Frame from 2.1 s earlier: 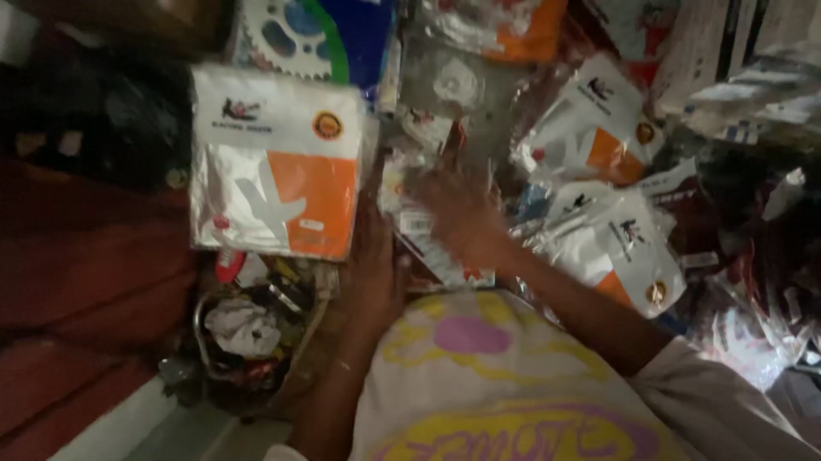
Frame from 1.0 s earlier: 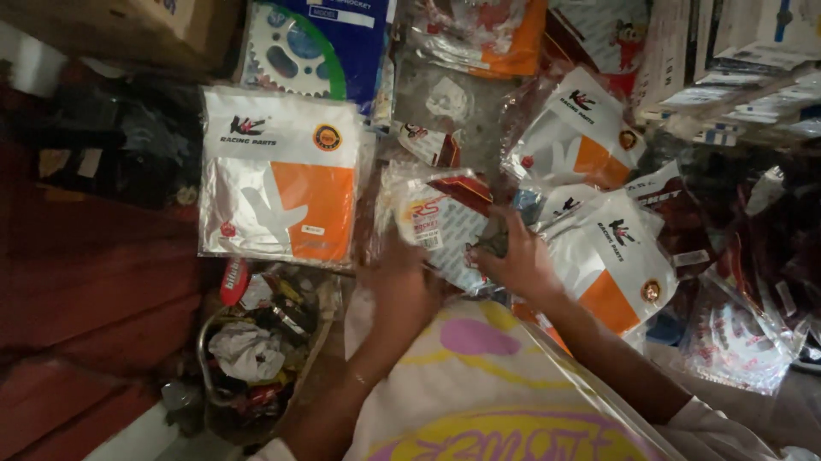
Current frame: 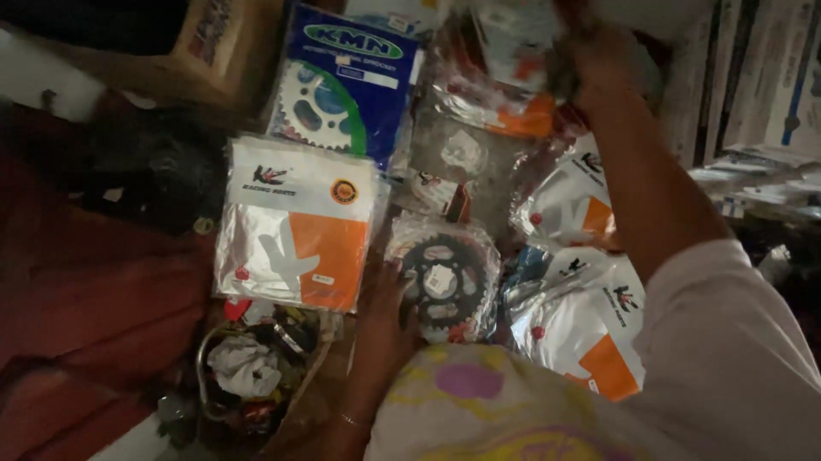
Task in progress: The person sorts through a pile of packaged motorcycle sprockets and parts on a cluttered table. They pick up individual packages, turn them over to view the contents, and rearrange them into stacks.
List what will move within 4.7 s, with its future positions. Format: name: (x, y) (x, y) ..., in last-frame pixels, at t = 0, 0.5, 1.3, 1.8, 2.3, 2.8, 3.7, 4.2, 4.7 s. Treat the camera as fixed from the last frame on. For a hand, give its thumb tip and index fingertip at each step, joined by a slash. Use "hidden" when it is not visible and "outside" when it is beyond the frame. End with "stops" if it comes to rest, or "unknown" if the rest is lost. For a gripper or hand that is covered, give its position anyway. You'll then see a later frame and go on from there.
dark grey wiping rag: (562, 70) (420, 252) (477, 230) (491, 245) (494, 247) (493, 273) (424, 222) (546, 329) (496, 298)
white and maroon GRS sprocket package: (507, 38) (484, 96) (484, 96) (484, 96) (484, 96) (484, 96) (484, 96) (484, 96) hidden
black sprocket in clear bag: (440, 280) (440, 280) (435, 281) (438, 286) (438, 288) (472, 210) (430, 302) (450, 293) (500, 50)
left hand: (413, 313)/(410, 279) (435, 327)/(394, 262) (436, 339)/(399, 273) (437, 342)/(409, 275) (437, 339)/(409, 276) (386, 321)/(387, 282) (395, 323)/(404, 298) (503, 402)/(526, 381) (414, 309)/(421, 287)
right hand: (564, 46)/(563, 43) (423, 262)/(417, 236) (465, 231)/(470, 217) (475, 252)/(489, 237) (477, 250)/(483, 238) (496, 268)/(486, 274) (425, 240)/(419, 207) (511, 317)/(558, 264) (537, 74)/(560, 93)

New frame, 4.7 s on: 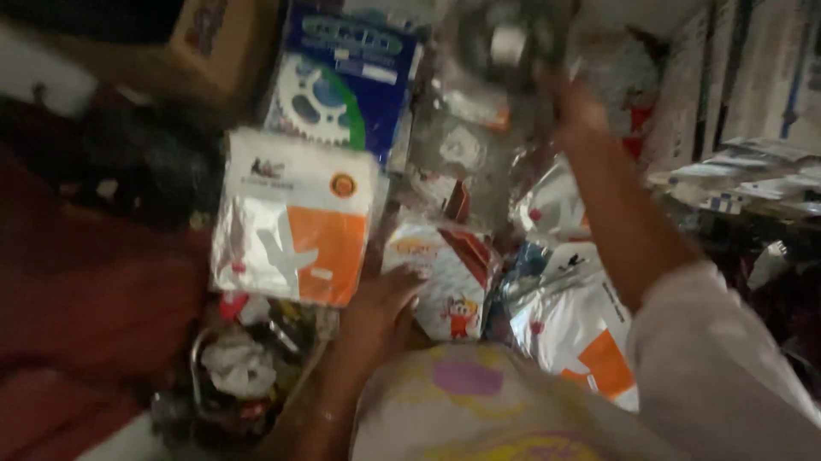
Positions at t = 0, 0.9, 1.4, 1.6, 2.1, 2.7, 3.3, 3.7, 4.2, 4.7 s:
dark grey wiping rag: (498, 293) (428, 249) (425, 306) (444, 304) (455, 299) (451, 299) (458, 299) (563, 220) (529, 257) (572, 185)
black sprocket in clear bag: (505, 44) hidden hidden hidden (517, 18) stops
white and orange KC Racing Parts packages: (554, 202) (554, 202) (554, 202) (554, 202) (554, 202) (554, 202) (554, 202) (608, 191) (612, 189) (603, 185)
left hand: (414, 302)/(422, 280) (392, 303)/(376, 264) (385, 293)/(372, 262) (387, 291)/(378, 265) (403, 305)/(367, 257) (405, 298)/(400, 271) (408, 298)/(408, 273) (407, 303)/(404, 277) (405, 291)/(402, 264) (405, 293)/(402, 270)
right hand: (543, 68)/(565, 89) (445, 286)/(427, 252) (439, 337)/(417, 309) (447, 323)/(435, 304) (470, 326)/(453, 310) (470, 323)/(450, 308) (476, 315)/(457, 302) (568, 243)/(560, 227) (533, 265)/(545, 245) (580, 166)/(628, 146)

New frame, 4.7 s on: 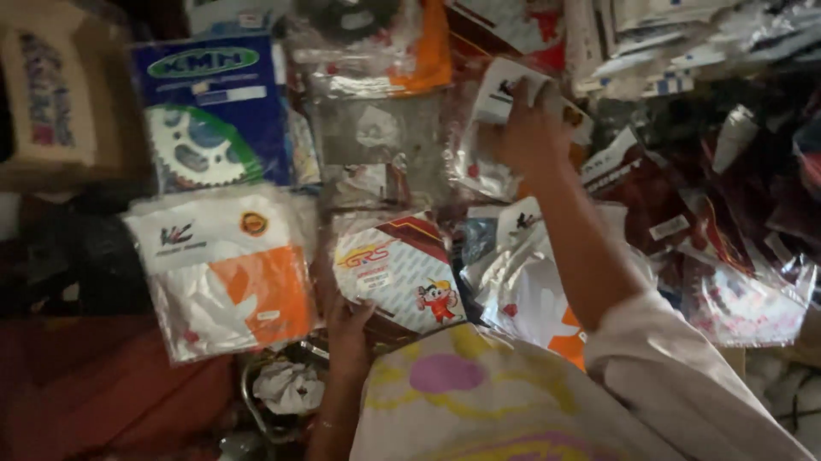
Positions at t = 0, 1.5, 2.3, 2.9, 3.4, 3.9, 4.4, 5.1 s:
dark grey wiping rag: (490, 138) hidden hidden (431, 162) (369, 276) (394, 251) (418, 228) (392, 175)
white and maroon GRS sprocket package: (395, 275) (395, 275) (397, 269) (387, 148) (352, 180) (352, 180) (352, 180) hidden
silver sprocket in red-printed clear bag: hidden hidden hidden (378, 292) (378, 292) (378, 292) (376, 288) (365, 156)
left hand: (369, 307)/(360, 286) (368, 306)/(360, 284) (372, 299)/(352, 277) (347, 322)/(339, 292) (368, 323)/(350, 293) (373, 313)/(358, 303) (352, 296)/(348, 294) (355, 311)/(353, 292)
right hand: (489, 117)/(528, 77) (558, 193)/(564, 194) (460, 304)/(456, 284) (426, 154)/(437, 140) (372, 302)/(347, 292) (373, 271)/(356, 234) (407, 260)/(400, 225) (387, 194)/(375, 174)

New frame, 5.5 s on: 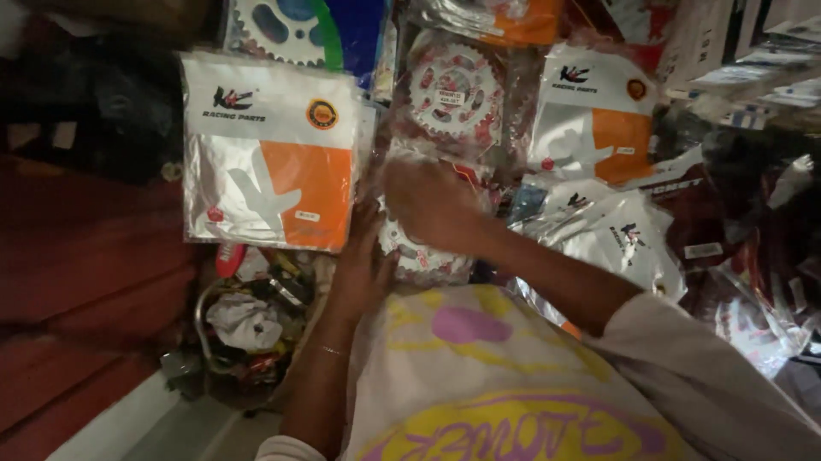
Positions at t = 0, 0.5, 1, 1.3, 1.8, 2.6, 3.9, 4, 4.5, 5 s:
dark grey wiping rag: (400, 182) (441, 148) (530, 187) (533, 187) (507, 212) (397, 236) (514, 192) (522, 172) (488, 98) (437, 204)
silver sprocket in red-printed clear bag: (430, 228) (430, 228) (440, 225) (456, 200) (454, 179) (447, 68) (447, 68) (447, 68) hidden hidden
white and maroon GRS sprocket package: hidden hidden hidden hidden (436, 260) (436, 260) (446, 176) (458, 148) (444, 89) (441, 86)
left hand: (398, 253)/(385, 214) (412, 273)/(424, 241) (370, 203)/(380, 227) (382, 183)/(391, 199) (390, 215)/(383, 183) (389, 251)/(374, 212) (380, 171)/(385, 157) (413, 192)/(405, 147) (400, 244)/(396, 208) (402, 248)/(366, 199)
right hand: (407, 207)/(401, 185) (437, 168)/(444, 127) (544, 151)/(524, 150) (515, 208)/(548, 160) (502, 203)/(502, 181) (417, 278)/(392, 245) (495, 196)/(515, 151) (475, 168)/(495, 113) (476, 121)/(484, 77) (433, 239)/(422, 228)

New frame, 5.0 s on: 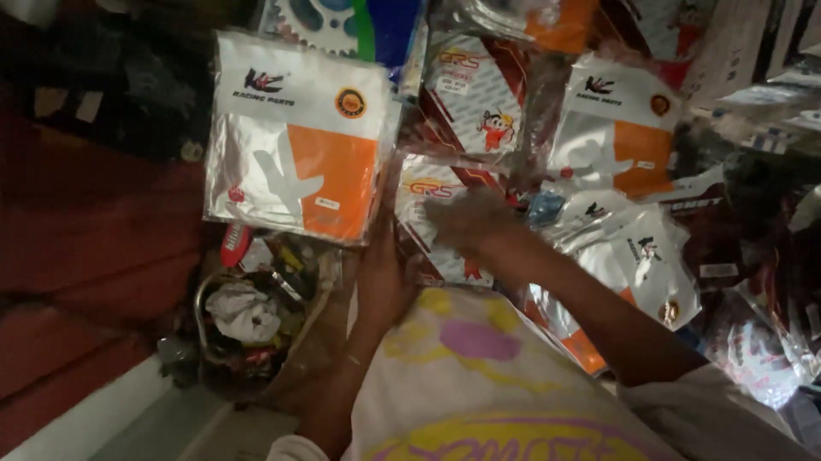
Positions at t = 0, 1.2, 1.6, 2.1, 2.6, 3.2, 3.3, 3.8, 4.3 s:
dark grey wiping rag: (459, 215) (532, 141) (458, 131) (465, 67) (444, 236) (449, 184) (455, 181) (523, 195) (541, 197)
white and maroon GRS sprocket package: (449, 220) (482, 120) (467, 95) (463, 81) (465, 101) (465, 101) (465, 101) (465, 101) hidden
silver sprocket in red-printed clear bag: hidden (441, 216) (441, 216) (441, 216) (441, 216) (441, 216) (441, 216) (454, 215) (490, 126)
left hand: (421, 256)/(389, 206) (420, 124)/(429, 141) (422, 228)/(421, 201) (410, 264)/(403, 221) (410, 278)/(404, 228) (417, 273)/(405, 227) (411, 263)/(410, 235) (420, 219)/(422, 215) (433, 68)/(441, 87)
right hand: (453, 249)/(442, 237) (502, 159)/(532, 119) (457, 167)/(449, 150) (446, 116)/(442, 77) (446, 267)/(438, 243) (450, 202)/(462, 159) (458, 194)/(465, 157) (526, 190)/(529, 170) (560, 183)/(554, 173)

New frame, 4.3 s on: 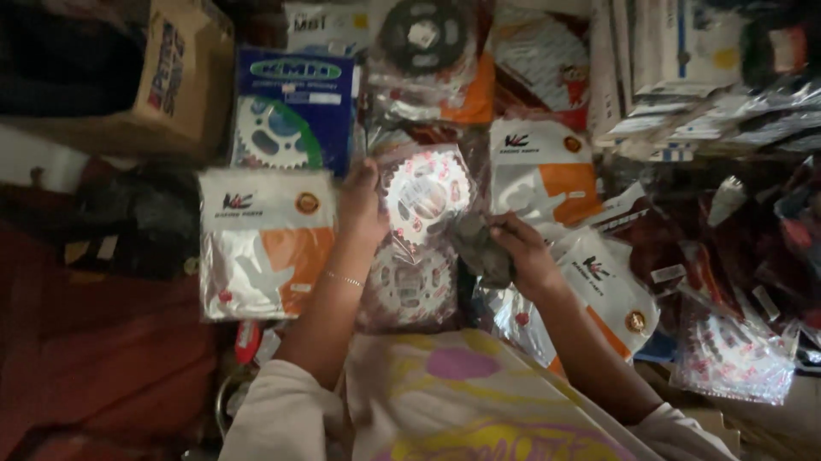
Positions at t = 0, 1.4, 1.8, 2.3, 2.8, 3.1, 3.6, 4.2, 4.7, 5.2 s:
dark grey wiping rag: (480, 247) (458, 243) (477, 304) (541, 249) (387, 307) (428, 309) (467, 258) (476, 167) (449, 170) (376, 289)
silver sprocket in red-printed clear bag: (425, 196) (424, 166) (424, 166) (424, 166) (424, 166) (424, 166) (424, 166) hidden hidden hidden
silver sprocket in red-printed clear bag: (410, 282) (403, 287) (396, 303) (452, 291) (416, 278) (397, 265) (413, 268) (424, 167) (408, 158) (390, 168)
silver sprocket in red-printed clear bag: hidden hidden hidden hidden hidden (342, 267) (362, 294) (323, 307) (329, 295) (383, 253)
left hand: (365, 162)/(374, 176) (391, 333)/(396, 318) (381, 313)/(371, 296) (394, 312)/(412, 288) (386, 317)/(377, 276) (377, 309)/(391, 305) (339, 319)/(343, 324) (304, 349)/(308, 332) (299, 328)/(304, 316) (347, 296)/(354, 292)
right hand: (492, 233)/(486, 224) (456, 253)/(453, 250) (450, 295)/(458, 293) (494, 226)/(492, 234) (363, 328)/(375, 273) (420, 348)/(413, 248) (449, 271)/(454, 257) (475, 173)/(477, 148) (434, 188)/(444, 173) (377, 321)/(356, 291)

